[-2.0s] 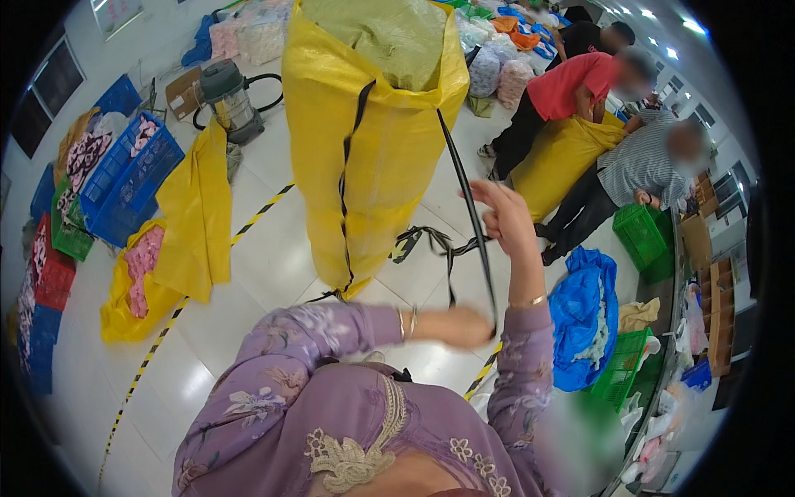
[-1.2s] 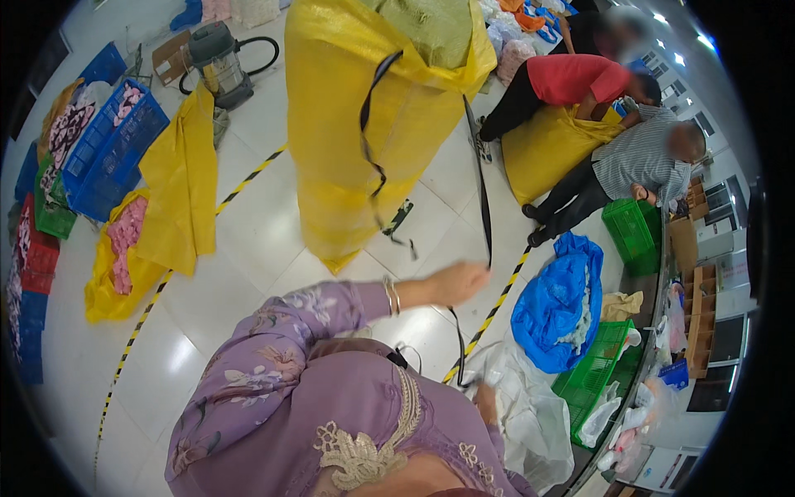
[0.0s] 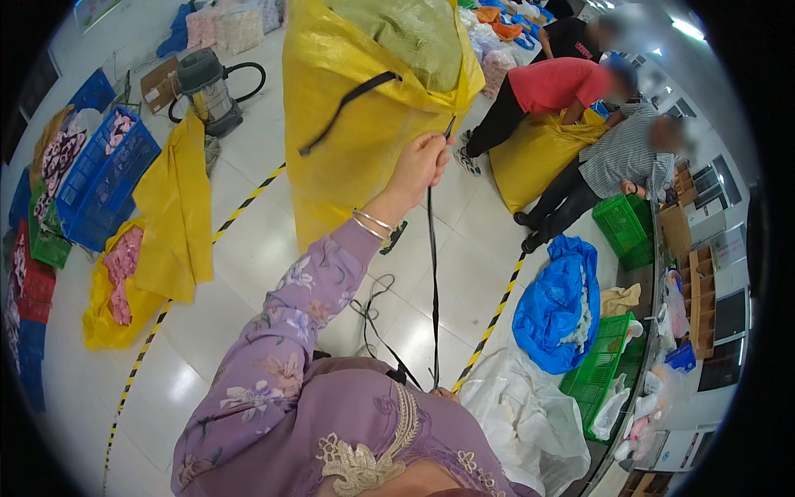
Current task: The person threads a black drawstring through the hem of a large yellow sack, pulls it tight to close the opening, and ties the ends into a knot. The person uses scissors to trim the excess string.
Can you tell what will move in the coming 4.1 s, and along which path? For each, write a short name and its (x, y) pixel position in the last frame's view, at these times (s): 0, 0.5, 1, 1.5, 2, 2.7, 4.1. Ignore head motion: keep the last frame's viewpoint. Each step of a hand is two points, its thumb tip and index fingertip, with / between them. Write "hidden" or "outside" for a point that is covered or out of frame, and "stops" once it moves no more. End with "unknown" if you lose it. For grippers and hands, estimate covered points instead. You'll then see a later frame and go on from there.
long black drawstring: (435, 267) (421, 206) (417, 192) (424, 182) (424, 173) (411, 155) (408, 138)
large metal sack needle: (457, 289) (436, 325) (402, 116) (401, 110) (471, 181) (421, 130) (440, 114)
left hand: (442, 141)/(452, 149) (417, 206)/(415, 217) (405, 206)/(413, 204) (416, 192)/(419, 193) (413, 174)/(429, 156) (414, 145)/(411, 142) (398, 126)/(405, 128)
right hand: (432, 392)/(428, 396) (462, 224)/(456, 215) (368, 109)/(362, 115) (365, 92)/(367, 108) (428, 174)/(419, 186) (392, 162)/(402, 133) (413, 134)/(408, 142)

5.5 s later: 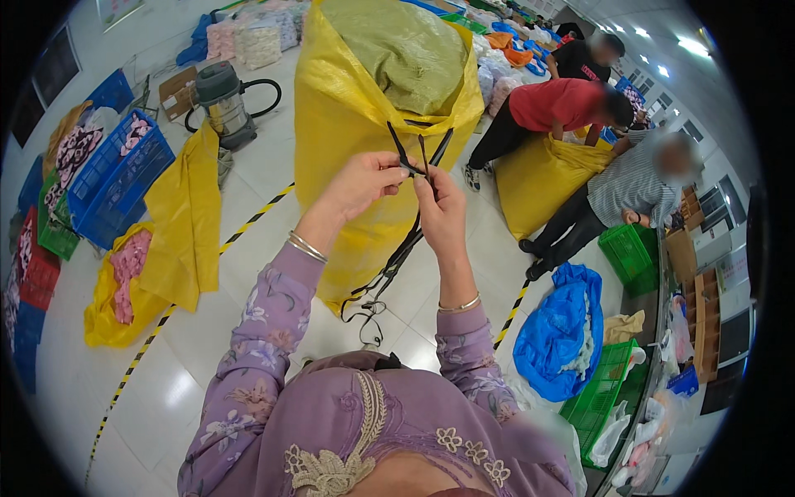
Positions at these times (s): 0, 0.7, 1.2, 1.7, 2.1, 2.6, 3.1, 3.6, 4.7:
long black drawstring: (416, 174) (411, 183) (412, 200) (408, 218) (399, 214) (400, 203) (399, 234) (421, 223) (424, 204)
large metal sack needle: (424, 154) (429, 156) (426, 197) (384, 160) (350, 133) (378, 144) (408, 156) (440, 171) (463, 132)
left hand: (405, 170)/(414, 167) (405, 191)/(398, 192) (408, 159)/(411, 183) (399, 161)/(402, 183) (394, 163)/(399, 184) (404, 171)/(400, 198) (422, 177)/(425, 200) (434, 246)/(428, 253) (436, 114)/(425, 109)
right hand: (417, 179)/(414, 170) (422, 183)/(421, 172) (416, 218)/(414, 236) (406, 138)/(414, 141) (380, 146)/(388, 149) (421, 120)/(416, 114) (580, 144)/(576, 147) (427, 190)/(413, 209) (450, 145)/(439, 160)

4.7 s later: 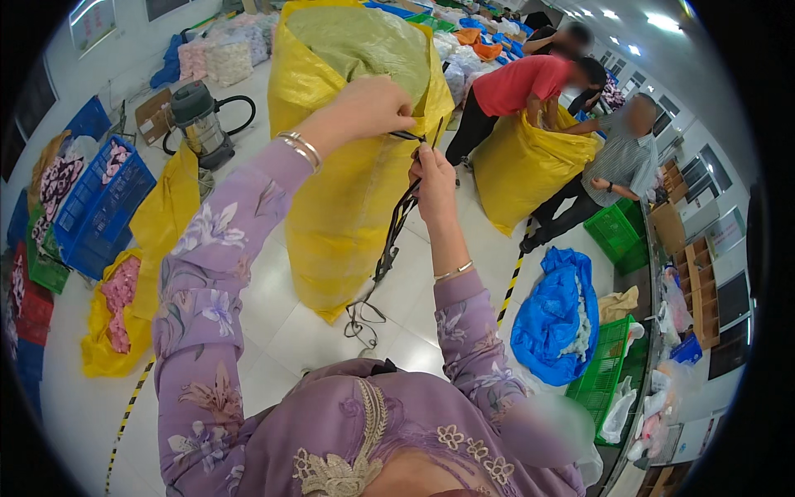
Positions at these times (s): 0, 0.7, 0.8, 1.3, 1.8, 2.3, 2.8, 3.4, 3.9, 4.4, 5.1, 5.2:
large yellow woven sack: (354, 149) (356, 143) (352, 143) (352, 143) (353, 145) (351, 156) (345, 144) (343, 131) (340, 113) (348, 108) (371, 118) (374, 117)
long black drawstring: (405, 205) (345, 197) (359, 207) (431, 220) (404, 229) (392, 297) (386, 235) (292, 253) (276, 239) (312, 318) (237, 295) (240, 313)
large metal sack needle: (437, 132) (395, 115) (394, 120) (449, 211) (439, 139) (437, 205) (475, 149) (371, 193) (346, 216) (383, 342) (291, 318) (301, 345)
left hand: (409, 117)/(398, 113) (427, 82)/(409, 81) (420, 80)/(403, 80) (420, 81)/(413, 80) (405, 136)/(411, 131) (408, 110)/(423, 91) (409, 123)/(422, 116) (424, 120)/(442, 114) (428, 136)/(460, 131) (452, 52)/(465, 59) (489, 125)/(505, 132) (487, 123)/(496, 129)
right hand: (425, 146)/(416, 162) (368, 137)/(359, 142) (369, 153)/(361, 161) (436, 220)/(437, 243) (421, 158)/(404, 177) (415, 227)/(406, 242) (443, 166)/(419, 204) (332, 200)/(324, 228) (317, 219)/(304, 227) (362, 332)/(348, 322) (277, 313)/(263, 307) (289, 337)/(282, 329)

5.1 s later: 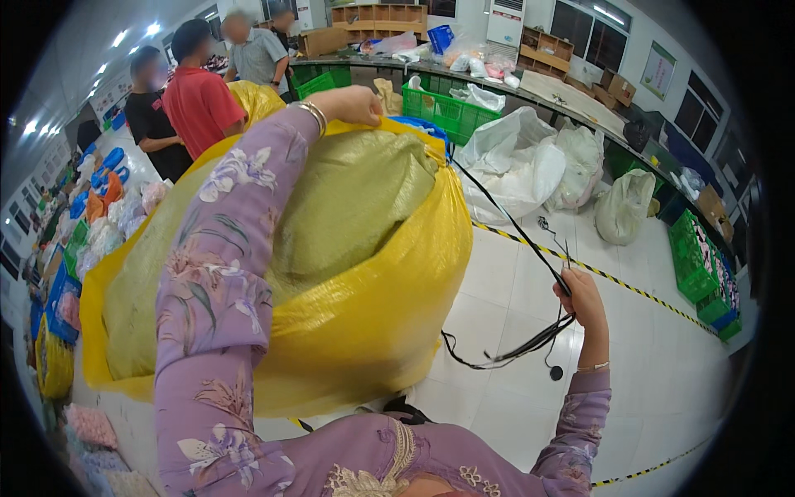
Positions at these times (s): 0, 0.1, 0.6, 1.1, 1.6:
long black drawstring: (562, 317) (563, 317) (496, 234) (469, 191) (444, 156)
right hand: (568, 268)/(562, 288) (571, 261)/(562, 277) (433, 129)/(433, 130) (417, 137)/(419, 137) (403, 86)/(415, 90)

